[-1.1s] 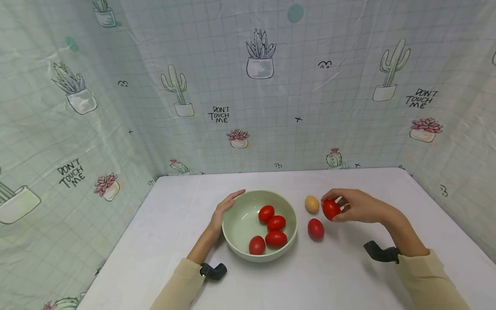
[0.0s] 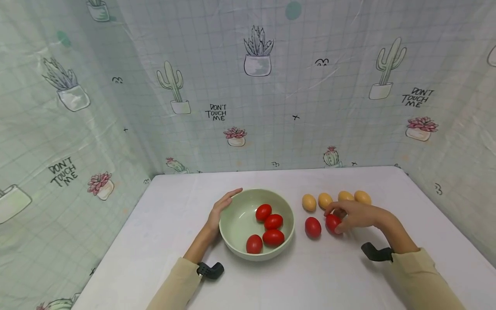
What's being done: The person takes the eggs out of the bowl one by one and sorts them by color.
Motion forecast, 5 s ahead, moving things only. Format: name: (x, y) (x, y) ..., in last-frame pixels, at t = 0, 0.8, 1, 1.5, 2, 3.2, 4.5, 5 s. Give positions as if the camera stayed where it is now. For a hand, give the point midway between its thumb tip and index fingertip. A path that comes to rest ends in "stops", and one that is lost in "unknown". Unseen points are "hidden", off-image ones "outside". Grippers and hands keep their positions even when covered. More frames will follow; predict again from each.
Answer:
right hand: (330, 226) (331, 226) (332, 226) (333, 224) (333, 224) (341, 210) (302, 210) (260, 207)

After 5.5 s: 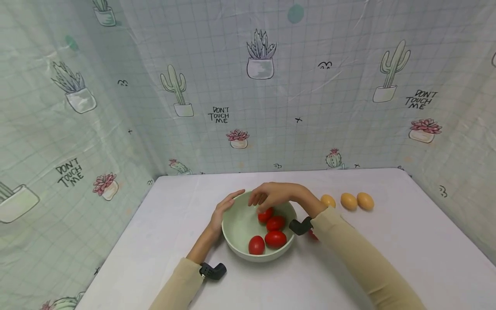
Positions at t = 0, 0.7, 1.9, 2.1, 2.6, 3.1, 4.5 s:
red egg: (265, 215) (262, 218) (258, 209) (258, 206) (262, 198) (277, 196) (338, 200)
right hand: (252, 210) (253, 219) (249, 212) (250, 210) (258, 203) (272, 199) (332, 203)

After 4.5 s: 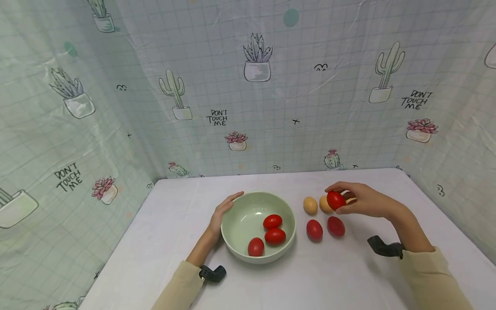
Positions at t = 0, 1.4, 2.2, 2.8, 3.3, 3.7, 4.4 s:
red egg: (336, 201) (357, 217) (355, 223) stops
right hand: (330, 203) (353, 220) (352, 224) (353, 224) (354, 224) (356, 222) (353, 209)

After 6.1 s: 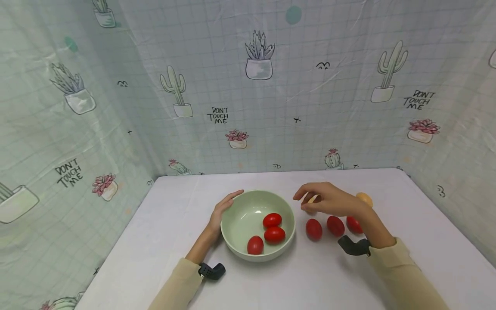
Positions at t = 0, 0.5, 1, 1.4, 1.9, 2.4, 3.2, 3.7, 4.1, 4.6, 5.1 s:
red egg: (255, 245) (255, 245) (255, 245) (255, 245) (255, 245) (256, 246) (253, 246) (250, 244) (250, 238) (253, 224) (262, 216)
right hand: (297, 205) (262, 211) (246, 222) (245, 232) (246, 239) (248, 244) (246, 248) (243, 245) (241, 238) (243, 225) (257, 221)

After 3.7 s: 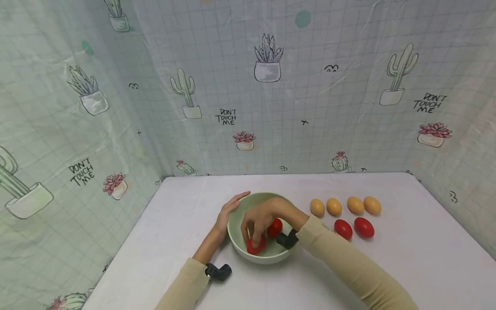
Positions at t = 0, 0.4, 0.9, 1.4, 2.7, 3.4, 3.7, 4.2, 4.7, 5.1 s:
red egg: (257, 245) (257, 240) (260, 226) (270, 218) (320, 205) (347, 205) (359, 205) (376, 209) (385, 219) (388, 224)
right hand: (250, 247) (248, 239) (251, 227) (264, 223) (315, 210) (341, 208) (352, 207) (370, 209) (380, 218) (385, 224)

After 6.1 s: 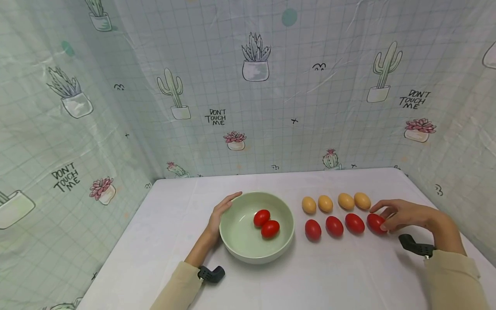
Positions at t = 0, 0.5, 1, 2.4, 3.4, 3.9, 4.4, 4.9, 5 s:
red egg: (261, 218) (261, 218) (261, 218) (261, 218) (261, 218) (259, 221) (257, 218) (258, 209) (260, 207)
right hand: (376, 221) (372, 210) (356, 200) (286, 203) (251, 216) (252, 222) (250, 222) (248, 211) (250, 210)

